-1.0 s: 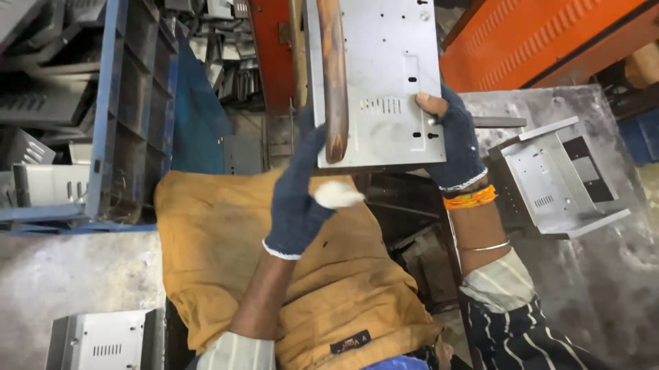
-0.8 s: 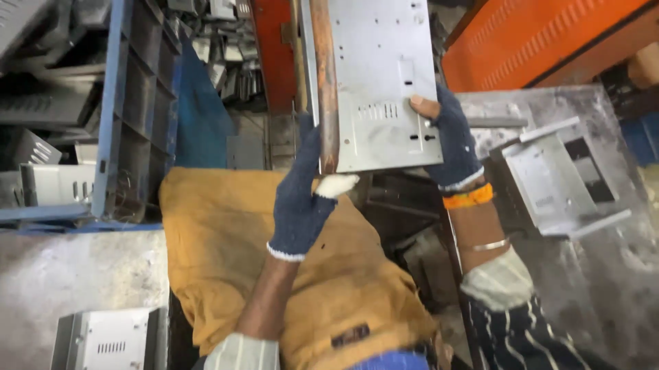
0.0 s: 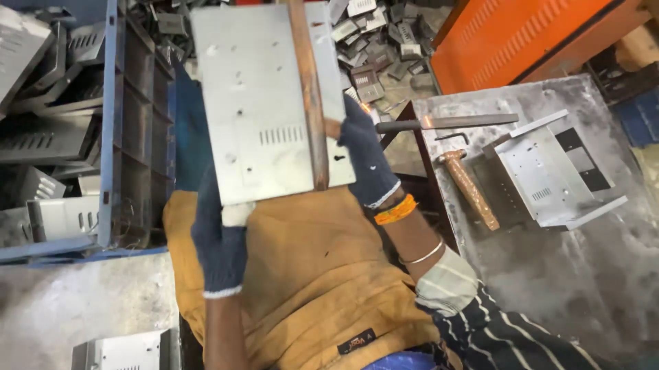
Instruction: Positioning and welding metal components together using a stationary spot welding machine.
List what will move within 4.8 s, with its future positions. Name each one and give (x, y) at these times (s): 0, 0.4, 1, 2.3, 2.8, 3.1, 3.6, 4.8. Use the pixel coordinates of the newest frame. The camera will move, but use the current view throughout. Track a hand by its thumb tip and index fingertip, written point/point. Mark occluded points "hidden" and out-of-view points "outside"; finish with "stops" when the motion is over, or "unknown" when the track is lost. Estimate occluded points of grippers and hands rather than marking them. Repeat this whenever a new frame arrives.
vented sheet metal chassis: (270, 103) (345, 90) (311, 194) (354, 133) (280, 243) (237, 215) (215, 156) (287, 237)
left hand: (241, 196)/(222, 165) (308, 206)/(300, 155) (282, 179)/(255, 154) (287, 162)/(274, 133) (257, 250)/(235, 237) (263, 186)/(246, 188) (270, 145)/(246, 142) (332, 225)/(311, 223)
right hand: (330, 122)/(322, 93) (387, 106)/(372, 80) (338, 145)/(337, 123) (317, 152)/(334, 154) (352, 201)/(345, 210) (348, 192)/(345, 157) (303, 188)/(310, 124) (377, 177)/(360, 179)

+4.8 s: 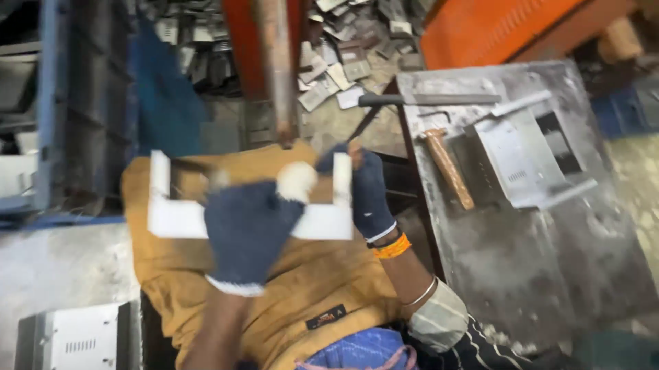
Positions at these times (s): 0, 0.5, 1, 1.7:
vented sheet metal chassis: (252, 206) (570, 125) (544, 149) (544, 149)
vented sheet metal chassis: (77, 341) hidden hidden outside
left hand: (305, 198)/(283, 195) (205, 235)/(200, 218) unknown
right hand: (357, 153)/(340, 155) (528, 143)/(551, 144) (417, 151)/(419, 137) (183, 254)/(136, 187)

